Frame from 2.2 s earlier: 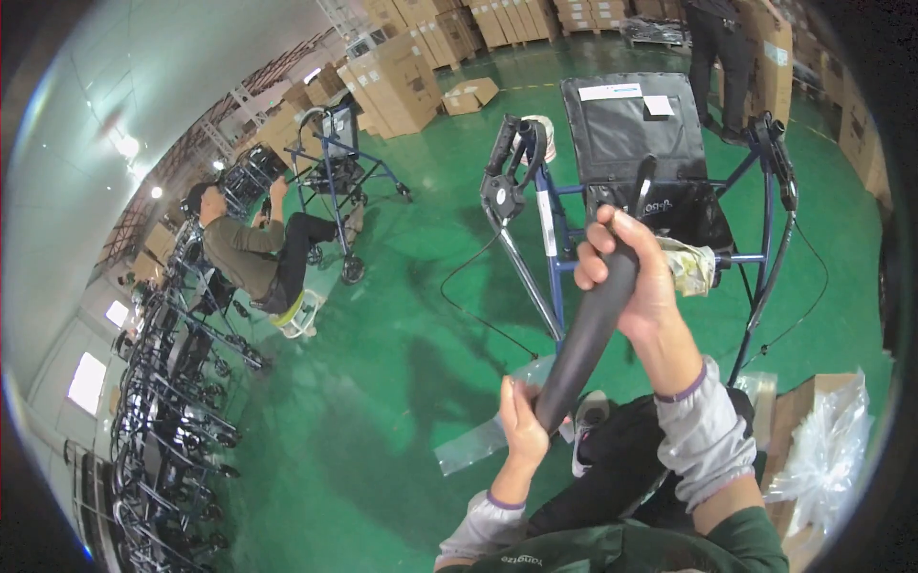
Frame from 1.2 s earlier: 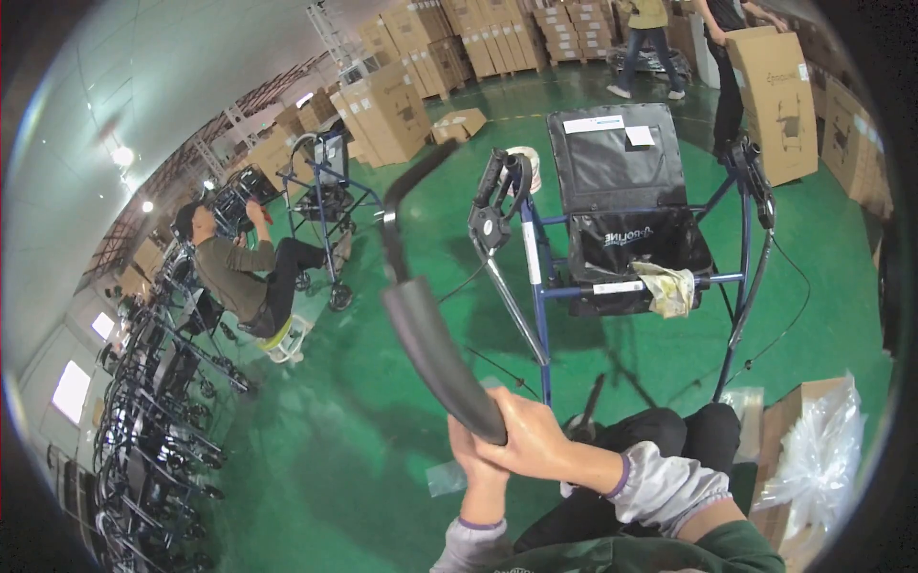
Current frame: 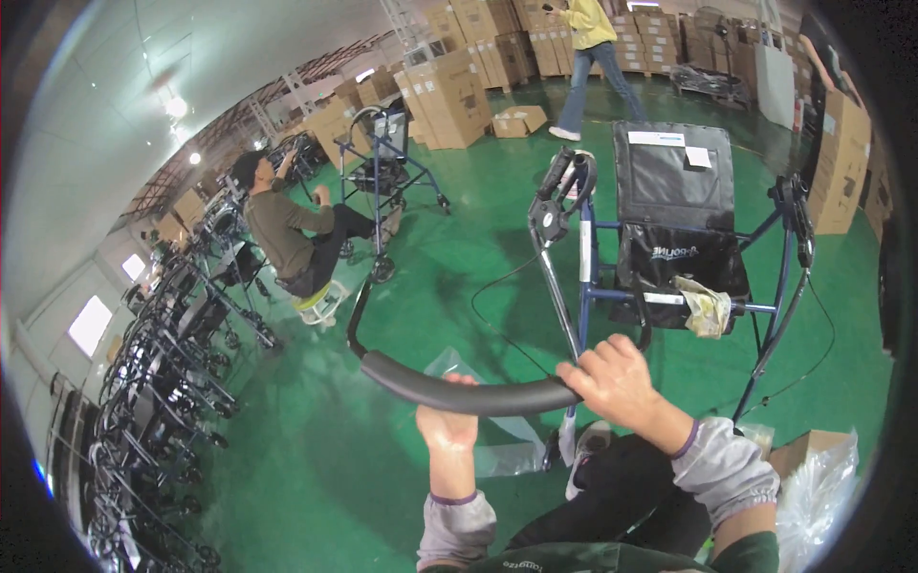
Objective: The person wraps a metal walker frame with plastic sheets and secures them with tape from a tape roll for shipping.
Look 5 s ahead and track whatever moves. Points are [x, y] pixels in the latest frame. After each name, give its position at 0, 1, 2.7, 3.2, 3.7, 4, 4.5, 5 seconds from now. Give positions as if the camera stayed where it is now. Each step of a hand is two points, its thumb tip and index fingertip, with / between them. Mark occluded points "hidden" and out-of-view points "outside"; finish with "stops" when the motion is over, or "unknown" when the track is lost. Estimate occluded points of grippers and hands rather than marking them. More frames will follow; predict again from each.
black curved foam-padded backrest bar: [473, 400] [664, 317] [661, 302] [626, 293] [539, 372] [481, 314] [404, 336] [445, 298]
long clear plastic sleeve: [495, 430] [507, 422] [450, 416] [420, 385] [458, 404] [387, 330] [343, 329] [381, 297]
left hand: [433, 387]/[437, 385] [485, 342]/[491, 352] [490, 342]/[495, 359] [497, 353]/[502, 357] [573, 390]/[581, 389] [428, 366]/[451, 386] [358, 312]/[369, 319] [317, 316]/[351, 301]
right hand: [585, 363]/[566, 369] [751, 383]/[776, 354] [782, 361]/[783, 341] [715, 331]/[712, 310] [545, 385]/[545, 329] [571, 363]/[562, 316] [474, 388]/[482, 319] [514, 378]/[519, 317]

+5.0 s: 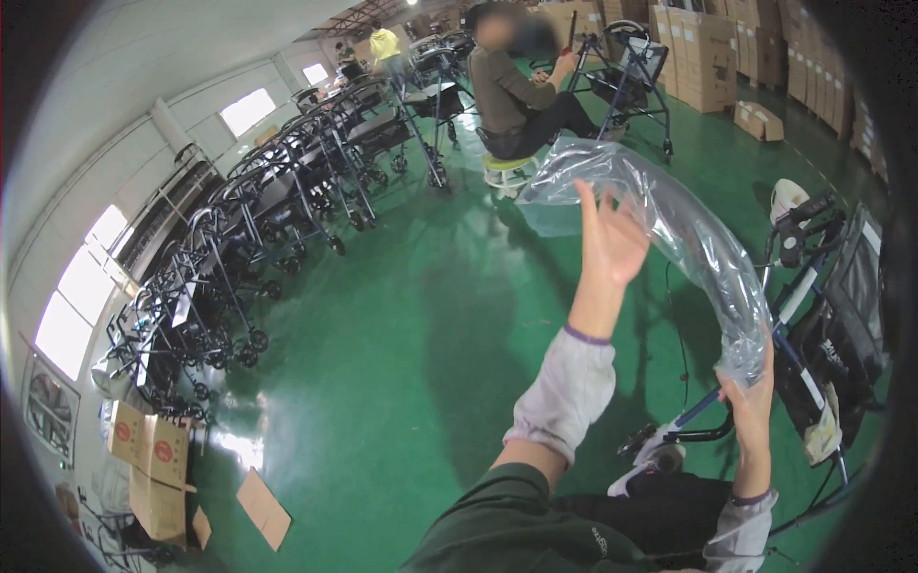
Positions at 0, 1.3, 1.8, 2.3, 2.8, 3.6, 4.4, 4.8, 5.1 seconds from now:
black curved foam-padded backrest bar: [713, 251] [707, 248] [693, 253] [739, 262] [743, 262] [773, 318] [764, 458] [733, 460] [722, 476]
long clear plastic sleeve: [667, 208] [672, 227] [684, 255] [711, 259] [729, 261] [773, 318] [761, 457] [726, 452] [715, 472]
left hand: [596, 183]/[628, 190] [754, 255]/[750, 259] [721, 237]/[723, 247] [658, 220]/[680, 229] [655, 214]/[670, 234] [767, 338]/[769, 332] [728, 439]/[738, 441] [721, 451]/[732, 446] [702, 308]/[659, 262]
right hand: [725, 371]/[755, 318] [753, 371]/[772, 308] [788, 347]/[785, 354] [779, 380]/[774, 385] [795, 376]/[788, 381] [807, 394]/[807, 388] unknown

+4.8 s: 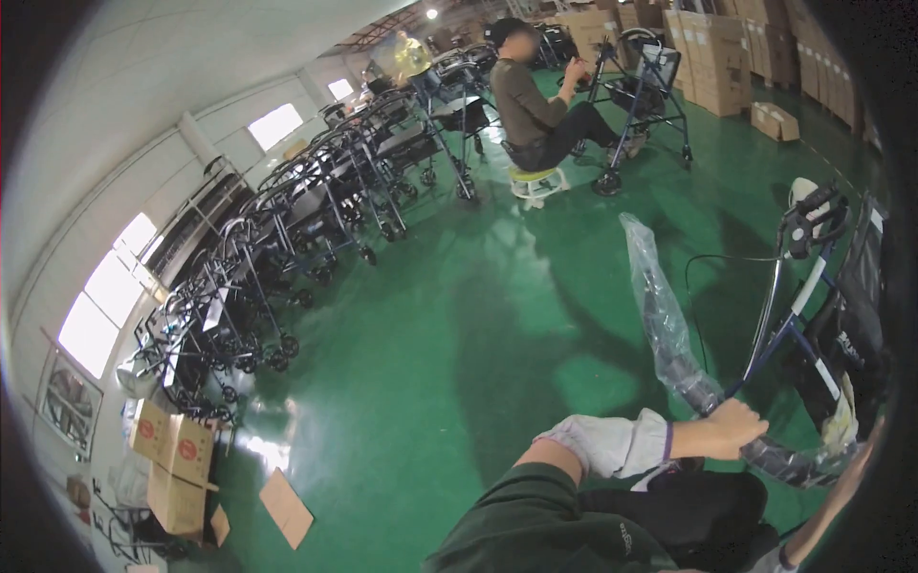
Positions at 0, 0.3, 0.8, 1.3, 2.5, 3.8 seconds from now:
black curved foam-padded backrest bar: [746, 444] [736, 461] [735, 470] [736, 477] [752, 478] [755, 468]
long clear plastic sleeve: [739, 437] [728, 457] [728, 466] [734, 474] [750, 476] [755, 466]
left hand: [736, 439]/[746, 434] [696, 285]/[656, 248] [610, 256]/[592, 282] [643, 299]/[620, 316] [691, 319]/[680, 329] [756, 369]/[758, 343]

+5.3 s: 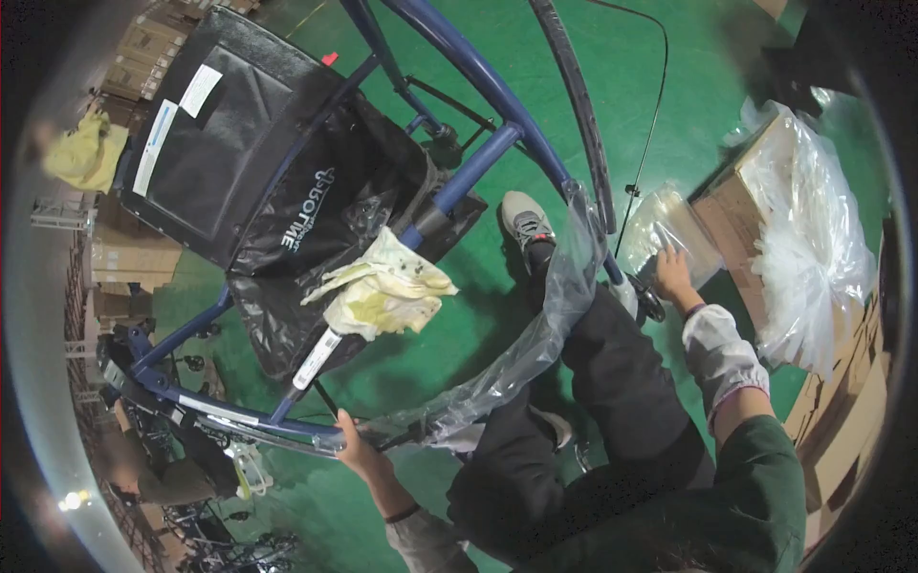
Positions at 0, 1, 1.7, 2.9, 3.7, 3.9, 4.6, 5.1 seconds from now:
black curved foam-padded backrest bar: [514, 370] [525, 363] [502, 378] [460, 412] [460, 420] [459, 422] [451, 424] [456, 417]
long clear plastic sleeve: [514, 370] [525, 363] [502, 378] [460, 412] [460, 420] [459, 422] [451, 424] [456, 417]
thin white zip tie: hidden hidden [687, 258] [341, 428] [359, 437] [357, 438] [352, 440] [358, 435]
left hand: [341, 413]/[346, 420] [345, 414]/[344, 422] [341, 408]/[347, 418] [354, 413]/[352, 403] [365, 416]/[363, 414] [361, 418]/[362, 414] [360, 419]/[360, 424] [358, 412]/[362, 416]
right hand: [662, 274]/[658, 264] [672, 251]/[676, 253] [689, 261]/[695, 272] [336, 434]/[339, 432] [346, 463]/[326, 465] [343, 464]/[325, 468] [344, 464]/[330, 470] [350, 457]/[343, 462]

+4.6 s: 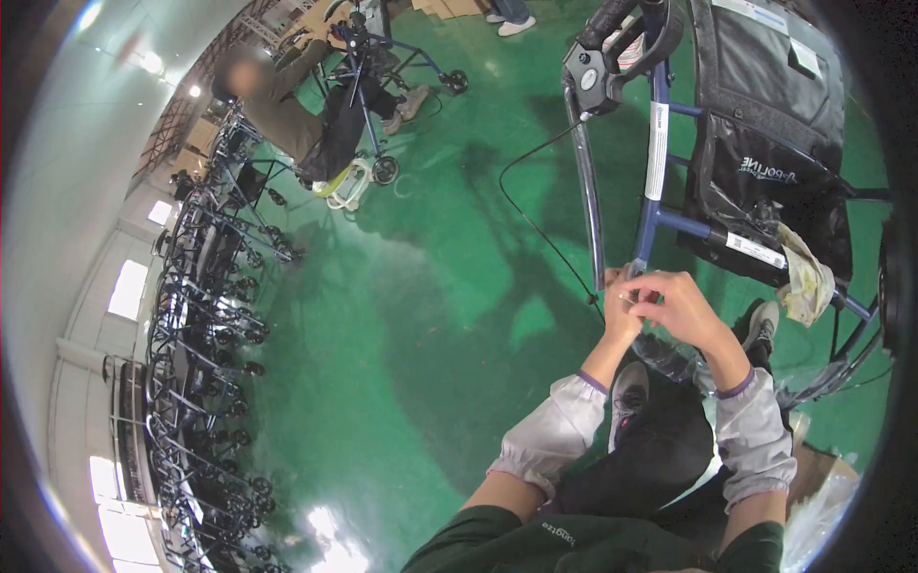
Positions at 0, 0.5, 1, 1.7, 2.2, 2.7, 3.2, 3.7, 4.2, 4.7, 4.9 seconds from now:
black curved foam-padded backrest bar: [703, 377] [700, 375] [703, 388] [745, 396] [743, 394] [745, 396] [739, 388] [717, 378] [726, 390] stops
long clear plastic sleeve: [703, 377] [700, 375] [703, 388] [745, 396] [743, 394] [745, 396] [739, 388] [717, 378] [726, 390] stops
thin white zip tie: [625, 297] [622, 298] [633, 295] [648, 292] [644, 287] [645, 287] [640, 272] [644, 291] stops
left hand: [640, 292]/[639, 295] [638, 286]/[637, 291] [641, 281]/[644, 288] [653, 271]/[645, 283] [644, 284]/[645, 282] [642, 288]/[645, 282] [635, 274]/[639, 280] [640, 290]/[633, 281] [655, 291]/[653, 279] [652, 294]/[651, 283] [649, 297]/[650, 286]
right hand: [639, 309]/[622, 299] [635, 309]/[623, 304] [630, 305]/[633, 311] [661, 305]/[658, 295] [656, 287]/[660, 304] [659, 284]/[666, 303] [653, 272]/[665, 287] [818, 408]/[811, 408] [758, 467]/[761, 449] [769, 459]/[771, 454] [770, 444]/[765, 450]

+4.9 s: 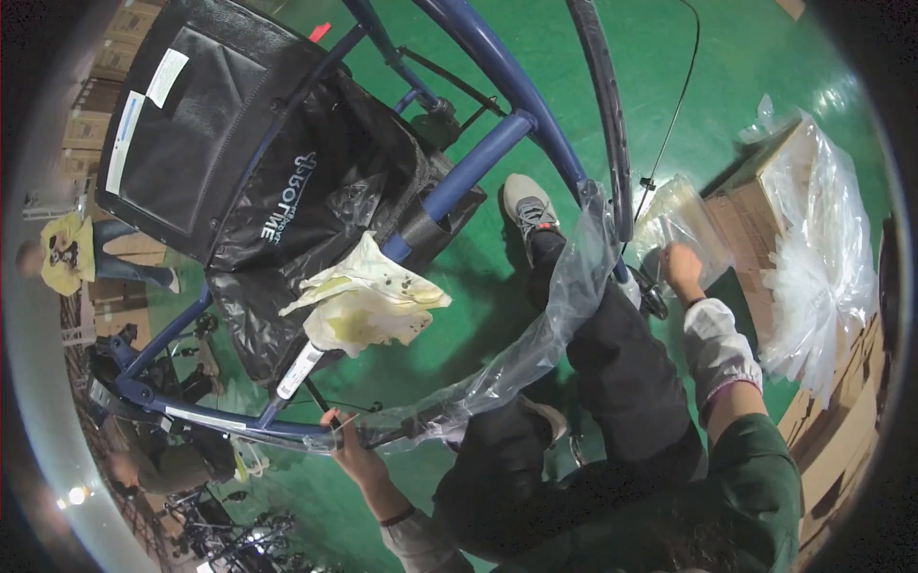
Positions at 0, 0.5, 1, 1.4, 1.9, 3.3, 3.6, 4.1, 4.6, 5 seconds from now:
black curved foam-padded backrest bar: [516, 365] [519, 364] [514, 372] [513, 368] [496, 428] [467, 410] [470, 412] [460, 420] stops
long clear plastic sleeve: [516, 365] [519, 364] [514, 372] [513, 368] [496, 428] [462, 413] [467, 414] [457, 422] stops
thin white zip tie: hidden hidden hidden [669, 252] [749, 178] [586, 175] [607, 192] [591, 253] [578, 241] [579, 238]
left hand: [353, 420]/[343, 415] [345, 417]/[339, 413] [350, 422]/[335, 410] [351, 423]/[333, 410] [352, 469]/[346, 465] [530, 178]/[539, 170] [544, 186]/[551, 179] [553, 216]/[562, 204] [561, 222]/[568, 209] [566, 223]/[568, 209]
right hand: [668, 250]/[672, 257] [663, 264]/[666, 265] [662, 267]/[665, 268] [663, 274]/[667, 281] [733, 249]/[721, 248] [591, 147]/[582, 141] [636, 173]/[618, 164] [603, 261]/[599, 262] [581, 249]/[586, 259] [582, 249]/[591, 262]

